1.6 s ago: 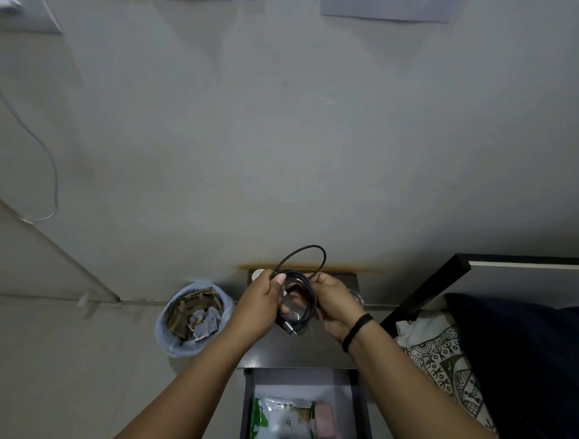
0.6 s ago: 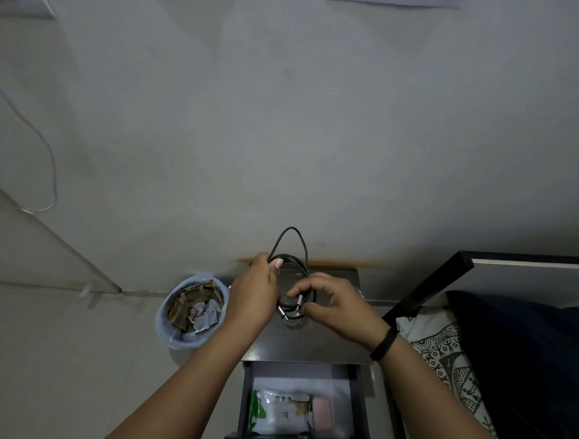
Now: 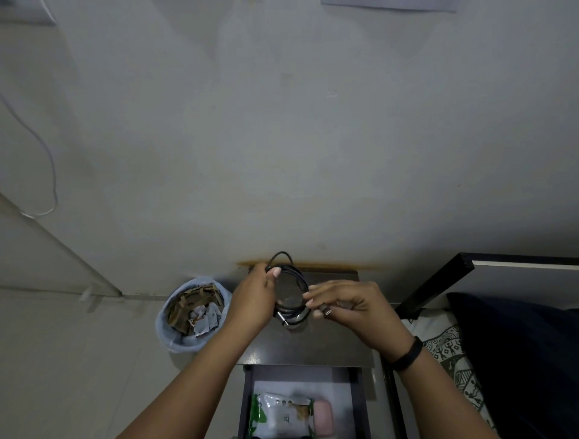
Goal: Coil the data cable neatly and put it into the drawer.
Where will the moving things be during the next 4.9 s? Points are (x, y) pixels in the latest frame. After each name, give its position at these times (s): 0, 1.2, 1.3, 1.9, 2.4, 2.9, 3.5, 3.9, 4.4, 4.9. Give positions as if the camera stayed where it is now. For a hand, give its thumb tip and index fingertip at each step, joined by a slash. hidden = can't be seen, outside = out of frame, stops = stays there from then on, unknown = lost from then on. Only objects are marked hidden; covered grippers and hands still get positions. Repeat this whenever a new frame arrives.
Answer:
black data cable: (289, 292) (299, 286) (298, 289) (286, 288) (295, 291) (297, 287) (270, 287) (287, 294) (332, 332) (349, 387)
left hand: (276, 264)/(275, 275) (281, 258)/(279, 259) (282, 259)/(277, 263) (268, 263)/(267, 270) (277, 264)/(276, 268) (278, 263)/(282, 272) (245, 269)/(256, 272) (269, 273)/(276, 276) (318, 323)/(315, 316) (335, 399)/(336, 388)
right hand: (312, 310)/(306, 302) (310, 289)/(293, 279) (326, 281)/(300, 277) (303, 288)/(287, 289) (301, 300)/(308, 268) (307, 292)/(307, 282) (312, 339)/(301, 327) (334, 302)/(333, 295) (340, 327)/(337, 313) (356, 395)/(353, 384)

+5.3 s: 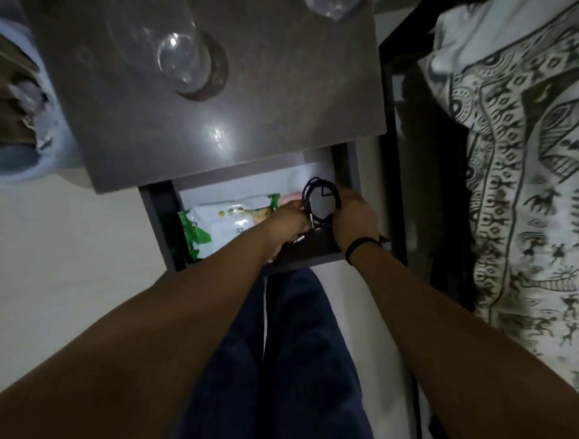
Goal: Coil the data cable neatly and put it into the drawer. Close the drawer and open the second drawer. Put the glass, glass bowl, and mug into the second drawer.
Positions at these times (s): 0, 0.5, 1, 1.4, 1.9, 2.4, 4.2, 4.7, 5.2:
black data cable: (321, 201) (319, 197) (321, 194) (318, 196) (312, 211) (312, 211) hidden hidden hidden
top nightstand drawer: (258, 217) (258, 217) (258, 217) (258, 217) (258, 217) (249, 186) hidden hidden hidden
second nightstand drawer: hidden hidden hidden hidden hidden hidden (237, 178) (243, 200) (252, 208)
left hand: (305, 224)/(313, 209) (301, 224)/(298, 224) (286, 222)/(298, 193) (274, 232)/(290, 204) (169, 289)/(216, 295) (117, 240)/(191, 231) (160, 209)/(152, 182) (235, 267)/(227, 237) (236, 282)/(229, 249)
right hand: (344, 205)/(336, 182) (334, 220)/(332, 194) (296, 234)/(308, 199) (310, 220)/(304, 193) (355, 258)/(307, 269) (352, 204)/(291, 207) (375, 151)/(345, 159) (285, 255)/(292, 222) (290, 271)/(296, 234)

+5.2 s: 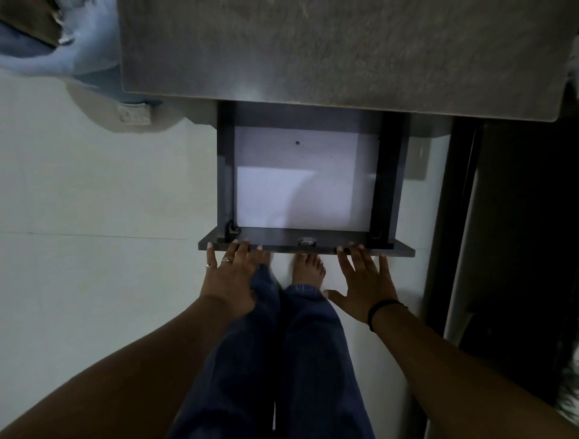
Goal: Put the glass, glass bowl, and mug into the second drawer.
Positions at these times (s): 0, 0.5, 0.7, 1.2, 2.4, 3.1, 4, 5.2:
clear drinking glass: outside outside outside outside (406, 248) (354, 207) hidden (352, 174)
small glass bowl: hidden outside outside outside (402, 140) (316, 196) (313, 190) (313, 190)
left hand: (256, 284)/(258, 240) (295, 58)/outside outside outside (343, 182)/(356, 181) (284, 223)/(294, 222) (301, 222)/(314, 204) outside
right hand: (325, 287)/(342, 244) (338, 26)/outside outside (324, 54)/outside (415, 271)/(433, 225) (364, 220)/(353, 197) (333, 219)/(336, 182) (239, 11)/outside

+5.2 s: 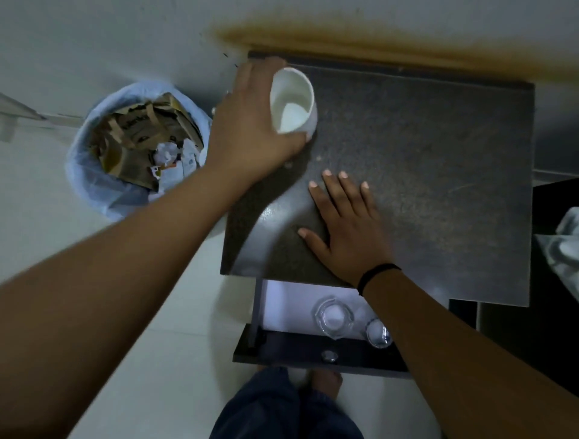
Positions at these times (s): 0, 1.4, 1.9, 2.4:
second nightstand drawer: (326, 324) (326, 324) (326, 324) (341, 307)
white mug: (291, 104) (298, 321) (323, 337) (323, 337)
left hand: (309, 131)/(282, 60) (304, 256)/(310, 218) stops
right hand: (303, 227)/(316, 182) (287, 329)/(297, 304) unknown

